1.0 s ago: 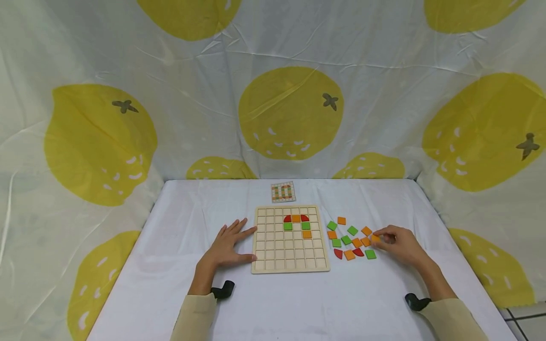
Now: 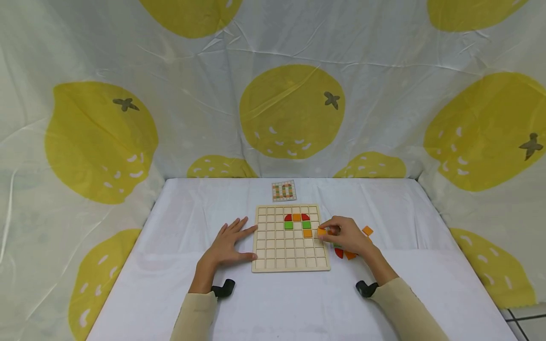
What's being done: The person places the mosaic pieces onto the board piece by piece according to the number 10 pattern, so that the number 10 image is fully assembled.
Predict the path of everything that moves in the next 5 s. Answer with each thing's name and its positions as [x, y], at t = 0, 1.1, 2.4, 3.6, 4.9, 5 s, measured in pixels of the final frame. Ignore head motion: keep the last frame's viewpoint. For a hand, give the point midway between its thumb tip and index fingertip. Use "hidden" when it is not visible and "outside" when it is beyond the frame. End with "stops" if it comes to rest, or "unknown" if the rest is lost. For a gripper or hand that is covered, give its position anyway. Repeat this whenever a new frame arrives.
orange square tile: [322, 232] [289, 235] stops
green square tile: [371, 254] [371, 254] hidden [370, 253] [361, 244] [358, 242]
right hand: [314, 236] [280, 237] [314, 233] [365, 256] [358, 249] [355, 247]

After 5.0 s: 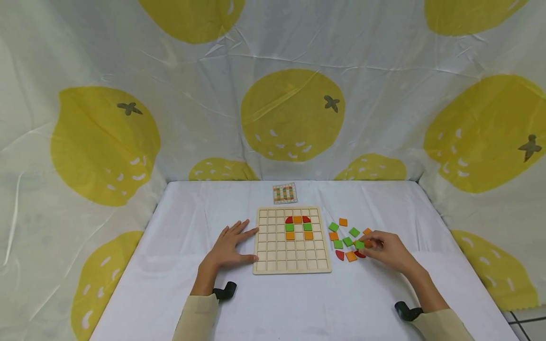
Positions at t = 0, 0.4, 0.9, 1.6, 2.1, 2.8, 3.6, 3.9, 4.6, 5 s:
green square tile: [359, 244] [346, 240] [326, 239] [312, 245] stops
right hand: [356, 249] [342, 244] [322, 244] [307, 248] [305, 247] [311, 243] [341, 237] [348, 236] stops

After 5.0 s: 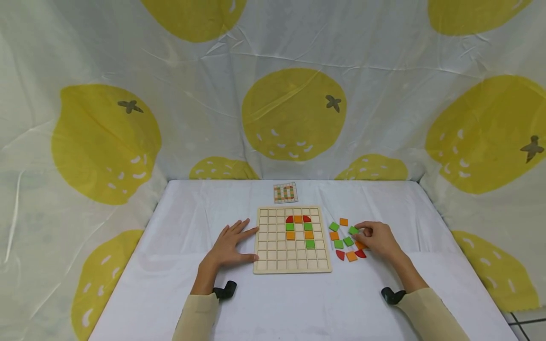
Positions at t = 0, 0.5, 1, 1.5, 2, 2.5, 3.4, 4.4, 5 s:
green square tile: [353, 231] [341, 230] [323, 235] [305, 241] [292, 244] stops
right hand: [349, 234] [338, 234] [318, 238] [299, 245] [287, 248] [286, 247] [313, 238] [346, 251] [358, 257]

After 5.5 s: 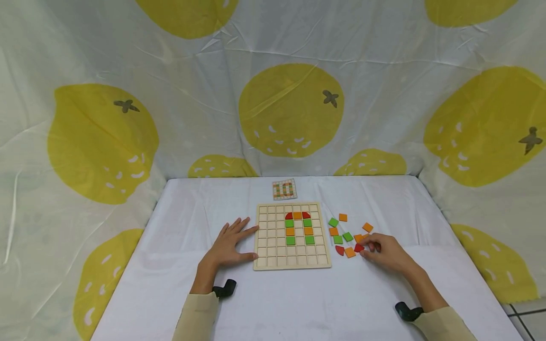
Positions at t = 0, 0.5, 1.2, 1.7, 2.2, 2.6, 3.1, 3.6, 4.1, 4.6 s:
red quarter-circle tile: [358, 247] [358, 246] [343, 239] [323, 241] [312, 244] [311, 247] stops
right hand: [355, 251] [353, 250] [336, 244] [315, 246] [304, 249] [303, 251] [304, 252] [317, 242] [343, 234] [358, 230]

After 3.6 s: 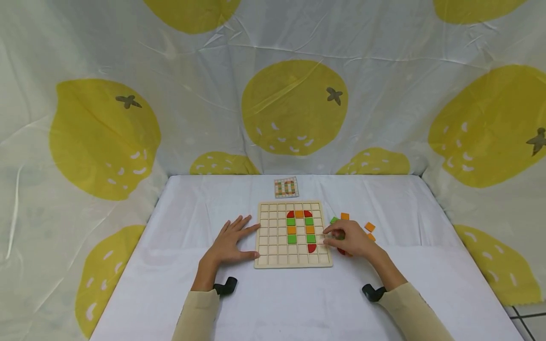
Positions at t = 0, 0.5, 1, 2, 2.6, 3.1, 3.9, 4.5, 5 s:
orange square tile: [369, 226] [369, 226] [369, 226] [374, 225] [367, 226] [343, 230] [309, 244] [303, 249] [302, 248]
right hand: [318, 240] [345, 234] [360, 230] [371, 228] [363, 229] [339, 234] [304, 247] [297, 252] [296, 251]

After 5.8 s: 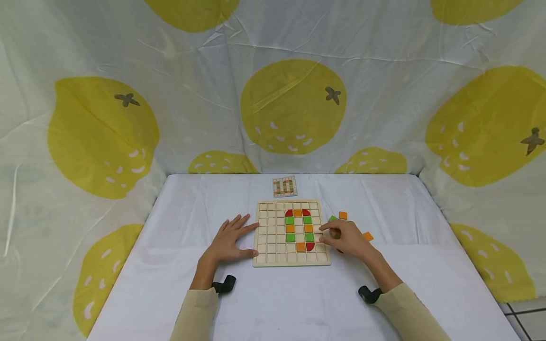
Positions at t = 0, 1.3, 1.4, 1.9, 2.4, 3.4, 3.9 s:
red quarter-circle tile: hidden [339, 246] [339, 245] [334, 241] [316, 239] [292, 247] [291, 246]
right hand: [314, 237] [335, 251] [336, 251] [330, 246] [311, 243] [286, 251] [287, 249]

